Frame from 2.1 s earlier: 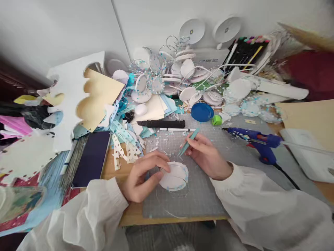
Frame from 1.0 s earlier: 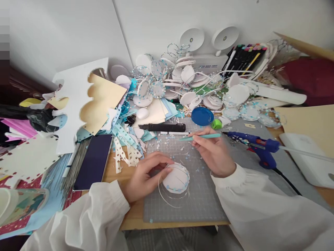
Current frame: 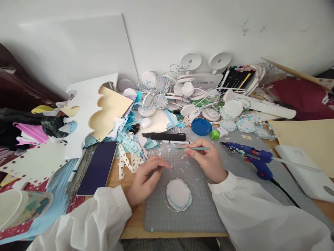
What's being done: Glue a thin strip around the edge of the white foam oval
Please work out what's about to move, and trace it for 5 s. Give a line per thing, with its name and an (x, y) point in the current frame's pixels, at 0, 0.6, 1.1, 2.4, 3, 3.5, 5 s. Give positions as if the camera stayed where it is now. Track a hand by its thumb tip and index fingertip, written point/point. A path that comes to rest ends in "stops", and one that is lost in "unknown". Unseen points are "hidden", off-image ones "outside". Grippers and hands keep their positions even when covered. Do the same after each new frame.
teal tweezers: (192, 149) (188, 158) (190, 156) (196, 153) (184, 183) (178, 185) (153, 180)
left hand: (163, 166)/(172, 170) (167, 163)/(168, 167) (167, 163)/(169, 165) (164, 163)/(168, 169) (163, 165)/(158, 180) (164, 166)/(163, 176) (162, 167)/(159, 177)
right hand: (185, 149)/(189, 150) (183, 160)/(189, 160) (185, 157)/(190, 157) (190, 154)/(194, 155) (178, 178)/(175, 184) (174, 178)/(170, 184) (264, 174)/(278, 169)

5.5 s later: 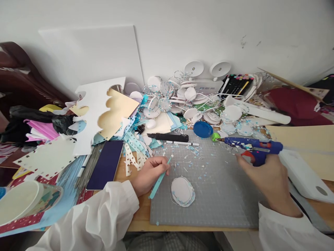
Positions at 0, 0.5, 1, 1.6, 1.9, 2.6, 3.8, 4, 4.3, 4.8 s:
teal tweezers: (161, 178) (161, 179) (162, 181) (162, 182) (162, 183) (162, 182) (166, 183) (167, 183) (167, 181) (195, 163)
blue hot glue gun: (254, 146) (209, 149) (205, 152) (206, 153) (206, 153) (206, 154) (256, 157) stops
left hand: (170, 167)/(166, 177) (172, 168)/(166, 177) (174, 171)/(167, 179) (174, 172)/(166, 180) (174, 172)/(167, 181) (175, 172)/(166, 181) (172, 168)/(174, 180) (172, 166)/(175, 178) (171, 164)/(170, 173) (173, 167)/(177, 174)
right hand: (237, 156)/(255, 158) (205, 156)/(213, 161) (206, 158)/(215, 162) (206, 159)/(215, 163) stops

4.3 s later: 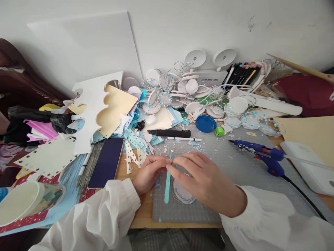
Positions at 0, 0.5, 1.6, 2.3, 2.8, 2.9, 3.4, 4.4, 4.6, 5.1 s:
white foam oval with wire loops and blue trim: (183, 191) (183, 191) (181, 177) (183, 177) (183, 176) (183, 176) (181, 177) (182, 181) stops
teal tweezers: (169, 179) (197, 159) (207, 150) (203, 154) (205, 154) (207, 155) (202, 154) (214, 138) (216, 138) (218, 139)
left hand: (172, 161)/(171, 171) (174, 164)/(178, 171) (175, 172)/(183, 175) (178, 172)/(184, 174) (179, 171)/(184, 173) (179, 171)/(183, 173) (178, 172)/(183, 174) (173, 168)/(181, 165) (169, 166)/(177, 164) (162, 175)/(162, 189)
right hand: (179, 170)/(170, 168) (189, 155)/(186, 156) (202, 152)/(202, 153) (198, 157)/(197, 157) (198, 159)/(198, 158) (199, 159)/(198, 158) (197, 157)/(196, 155) (210, 137)/(209, 139) stops

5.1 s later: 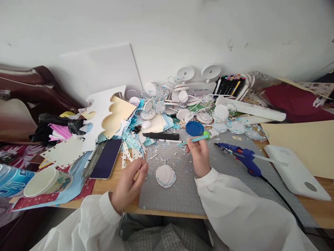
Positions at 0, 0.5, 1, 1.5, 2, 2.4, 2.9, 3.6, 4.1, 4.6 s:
teal tweezers: (195, 140) (193, 140) (188, 143) (177, 154) (185, 152) (181, 154) (186, 150) (182, 152) stops
left hand: (145, 166)/(144, 177) (169, 193)/(162, 164) (163, 184)/(164, 168) (162, 196)/(167, 164) (159, 150)/(161, 154) (164, 159)/(166, 158) stops
right hand: (188, 140)/(190, 141) (185, 140)/(189, 141) (182, 144)/(185, 144) (173, 156)/(172, 157) (178, 154)/(177, 151) (175, 157)/(174, 154) (178, 154)/(179, 150) (176, 155)/(176, 152) stops

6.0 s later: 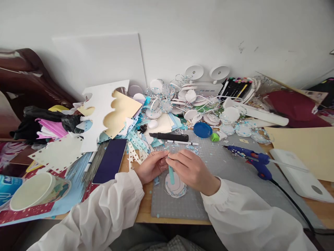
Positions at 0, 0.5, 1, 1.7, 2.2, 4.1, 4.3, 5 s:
teal tweezers: (171, 171) (159, 166) (159, 170) (163, 175) (163, 175) (166, 173) (167, 174) (200, 150)
blue hot glue gun: (252, 158) (252, 158) (250, 156) (205, 151) (205, 151) (251, 153) stops
left hand: (170, 151)/(160, 161) (167, 151)/(165, 162) (169, 156)/(167, 167) (174, 165)/(169, 175) (175, 166)/(169, 174) (172, 157)/(163, 168) (172, 156)/(165, 168) (173, 164)/(179, 166)
right hand: (172, 163)/(163, 165) (251, 174)/(250, 171) (246, 163)/(249, 166) (202, 159)/(211, 166) (204, 160)/(212, 167) (239, 183)/(239, 179) (197, 176)/(184, 173) (192, 154)/(189, 153)

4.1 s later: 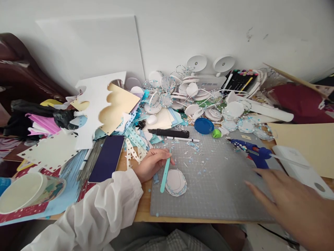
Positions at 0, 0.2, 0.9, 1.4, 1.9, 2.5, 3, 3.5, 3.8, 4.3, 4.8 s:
white foam oval with wire loops and blue trim: (176, 182) (176, 182) (176, 182) (176, 180) (182, 169) (185, 178) stops
teal tweezers: (166, 172) (167, 173) (201, 148) (200, 148) (206, 144) (203, 149) (202, 151) (202, 152) (199, 150) stops
left hand: (172, 155)/(163, 167) (171, 154)/(164, 166) (173, 163)/(180, 164) (174, 169)/(176, 170) (178, 167)/(180, 167) (174, 161)/(185, 168) (175, 163)/(184, 169) (175, 164)/(185, 171) (176, 164)/(185, 172) (176, 165)/(185, 173) (176, 165)/(186, 169)
right hand: (242, 182)/(241, 178) (199, 176)/(184, 172) (193, 152)/(190, 151) (195, 151)/(198, 149) (203, 144)/(204, 145) (199, 150)/(200, 149) (198, 154)/(199, 154) (196, 155)/(198, 155) (195, 153)/(196, 152) stops

